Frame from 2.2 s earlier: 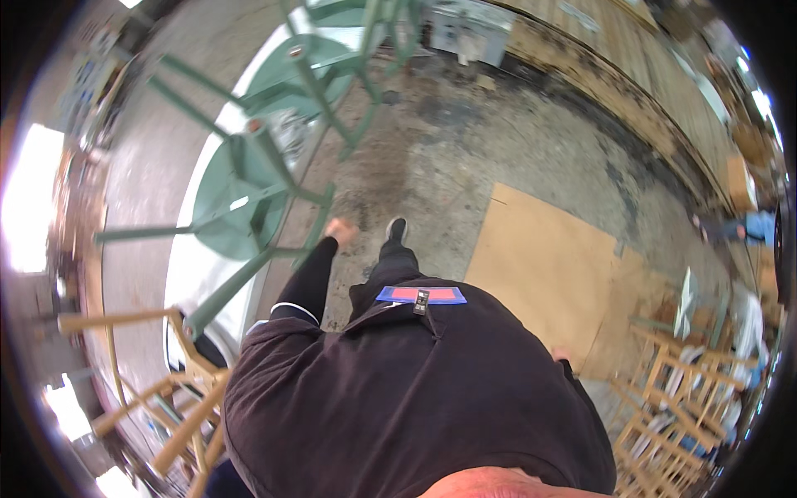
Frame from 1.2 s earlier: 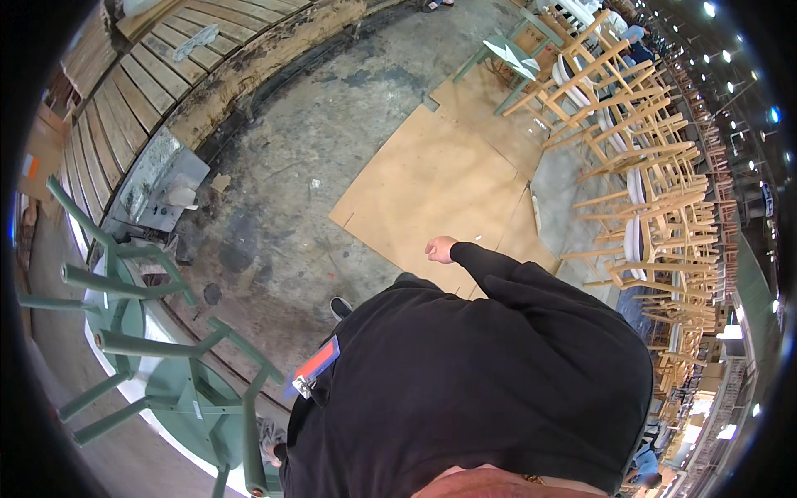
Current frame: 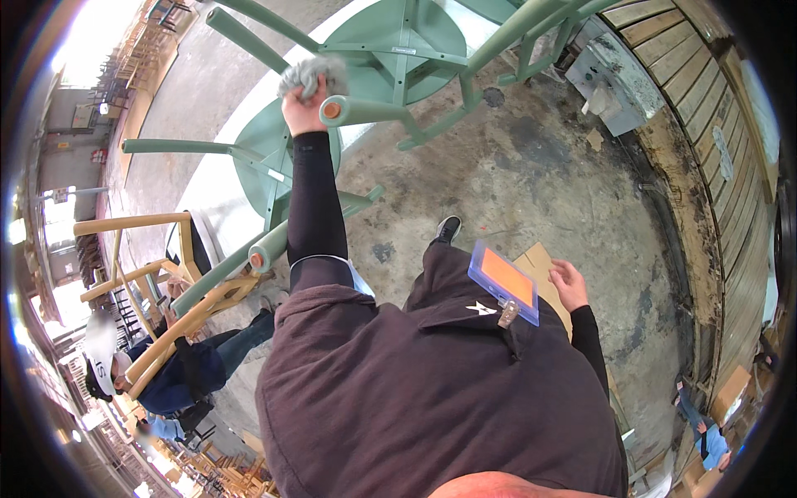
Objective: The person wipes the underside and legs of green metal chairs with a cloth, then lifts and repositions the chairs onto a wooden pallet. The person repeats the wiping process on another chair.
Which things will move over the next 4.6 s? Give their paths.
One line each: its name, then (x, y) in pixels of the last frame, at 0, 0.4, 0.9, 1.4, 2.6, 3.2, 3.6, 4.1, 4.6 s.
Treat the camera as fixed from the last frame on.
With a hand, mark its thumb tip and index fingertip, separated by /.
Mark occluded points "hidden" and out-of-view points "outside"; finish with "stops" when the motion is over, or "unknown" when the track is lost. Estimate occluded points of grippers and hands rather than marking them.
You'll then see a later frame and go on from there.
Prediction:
grey cloth: (311, 77) (363, 142) (332, 316) (243, 281) (312, 234) (274, 211) (225, 290) (221, 313) (229, 295)
left hand: (301, 87)/(301, 73) (352, 151)/(343, 143) (291, 313)/(288, 312) (228, 270)/(210, 257) (275, 252)/(257, 247) (188, 299)/(176, 277) (190, 306)/(181, 278) (190, 305)/(176, 288) (192, 298)/(176, 279)
right hand: (550, 269)/(551, 257) (537, 271)/(537, 263) (464, 231)/(461, 214) (320, 197)/(331, 176) (299, 230)/(295, 222) (257, 211)/(265, 216) (231, 296)/(204, 281) (224, 320)/(186, 315) (225, 307)/(199, 301)

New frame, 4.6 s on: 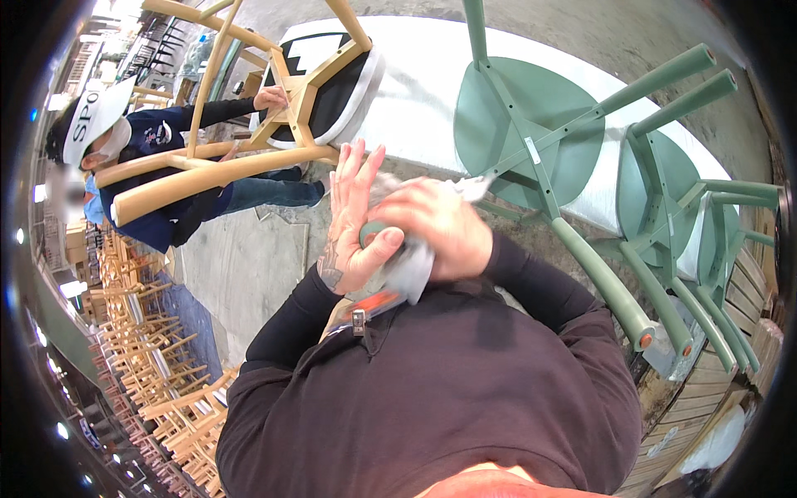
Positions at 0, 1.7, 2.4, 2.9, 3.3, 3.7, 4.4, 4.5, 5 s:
grey cloth: (411, 243) (594, 292) (608, 259) (566, 217) (588, 244) (568, 197) (723, 74) (716, 78) (701, 68)
left hand: (403, 236)/(374, 150) (569, 334)/(605, 293) (601, 284)/(619, 257) (560, 242)/(573, 222) (589, 269)/(603, 246) (584, 169)/(585, 161) (730, 80)/(718, 65) (726, 80)/(713, 67) (713, 43)/(701, 42)
right hand: (397, 254)/(378, 218) (658, 400)/(691, 349) (640, 365)/(673, 282) (634, 361)/(670, 270) (630, 360)/(666, 288) (637, 350)/(666, 288) (645, 339)/(638, 302) (645, 332)/(637, 304) (648, 327)/(642, 302)

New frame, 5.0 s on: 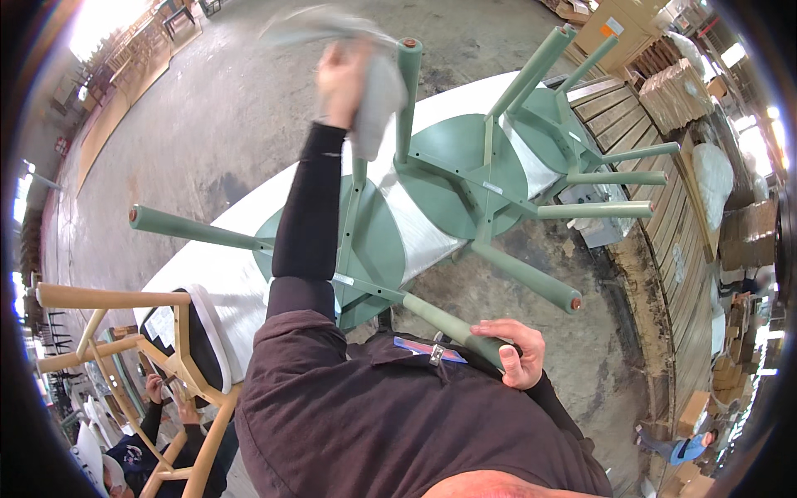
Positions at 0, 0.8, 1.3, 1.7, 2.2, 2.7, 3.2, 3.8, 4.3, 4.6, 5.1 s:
grey cloth: (371, 75) (379, 64) (382, 70) (372, 71) (376, 68) (363, 113) (364, 108) (346, 169) (382, 106) (359, 186) (428, 398)
left hand: (357, 40)/(354, 48) (377, 56)/(375, 52) (385, 61)/(385, 53) (379, 47)/(381, 43) (379, 43)/(379, 41) (389, 128)/(373, 113) (407, 126)/(392, 109) (372, 161)/(358, 151) (391, 115)/(369, 98) (360, 186)/(357, 185) (411, 409)/(435, 376)
right hand: (500, 348)/(484, 330) (502, 344)/(491, 326) (505, 339)/(492, 323) (504, 338)/(491, 323) (503, 339)/(492, 321) (501, 341)/(490, 325) (507, 342)/(495, 331) (509, 342)/(494, 333) (508, 344)/(491, 338) (508, 329)/(486, 331) (440, 414)/(443, 410)

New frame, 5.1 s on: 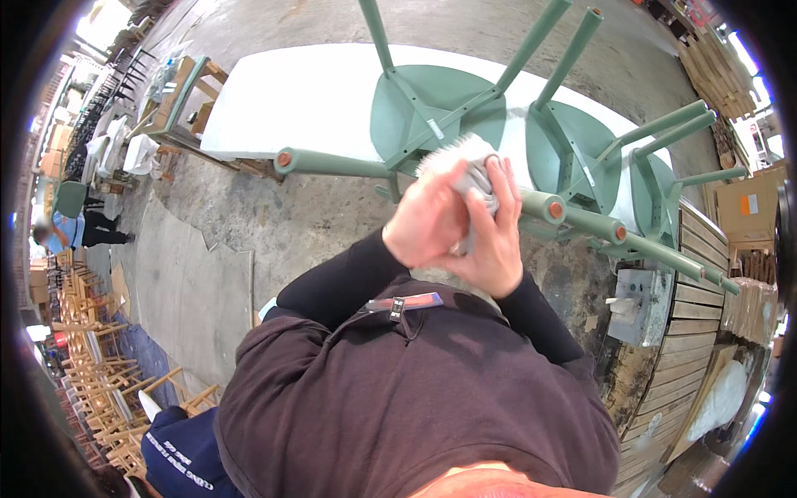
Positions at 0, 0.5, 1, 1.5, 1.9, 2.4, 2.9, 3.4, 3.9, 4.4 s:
grey cloth: (466, 172) (313, 188) (327, 130) outside (400, 65) outside (358, 1) outside (386, 35) (405, 73)
left hand: (448, 160)/(488, 159) (295, 132)/(288, 102) (316, 125)/(310, 90) (316, 138)/(306, 110) (320, 137)/(316, 119) (315, 142)/(312, 117) (313, 146)/(310, 123) (311, 152)/(311, 128) (311, 153)/(314, 134) (314, 149)/(315, 126)
right hand: (450, 222)/(470, 189) (309, 154)/(298, 151) (335, 84)/(324, 96) outside (430, 36)/(426, 32) outside outside outside (371, 29)/(390, 19) (395, 67)/(404, 59)

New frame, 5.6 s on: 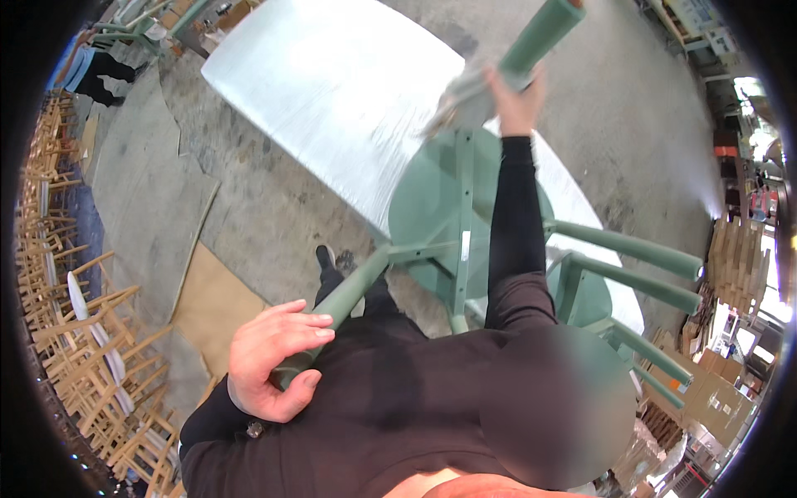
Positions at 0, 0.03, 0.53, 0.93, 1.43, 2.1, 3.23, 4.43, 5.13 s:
grey cloth: (467, 97) (485, 82) (499, 161) (476, 257) (453, 137) (460, 145) (411, 226) (413, 204) (448, 174)
left hand: (317, 374)/(324, 337) (318, 373)/(324, 337) (318, 370)/(330, 326) (319, 373)/(334, 330) (305, 366)/(309, 321) (298, 358)/(302, 312) (303, 359)/(313, 313) (333, 378)/(336, 330) (332, 398)/(336, 351)
right hand: (484, 73)/(518, 60) (491, 51)/(530, 40) (518, 151)/(517, 144) (495, 258)/(523, 215) (463, 133)/(495, 120) (462, 157)/(470, 138) (395, 262)/(398, 240) (416, 238)/(419, 216) (459, 146)/(461, 142)

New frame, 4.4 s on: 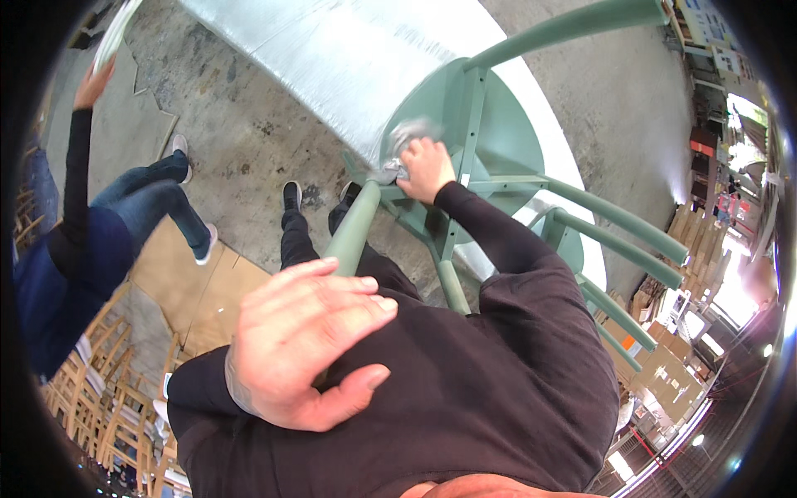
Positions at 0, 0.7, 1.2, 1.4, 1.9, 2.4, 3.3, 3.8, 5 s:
grey cloth: (402, 144) (442, 117) (384, 166) (428, 138) (357, 161) (422, 118) (408, 131) (405, 138) (439, 104)
left hand: (376, 366)/(385, 308) (382, 392)/(386, 335) (376, 373)/(396, 316) (369, 380)/(389, 334) (378, 374)/(404, 334) (369, 387)/(372, 336) (392, 398)/(384, 341) (401, 394)/(392, 338) (388, 398)/(382, 338)
right hand: (403, 181)/(407, 158) (459, 90)/(461, 86) (394, 171)/(400, 161) (443, 122)/(448, 118) (361, 147)/(370, 150) (432, 168)/(423, 158) (410, 174)/(407, 176) (398, 182)/(388, 179) (463, 70)/(469, 59)

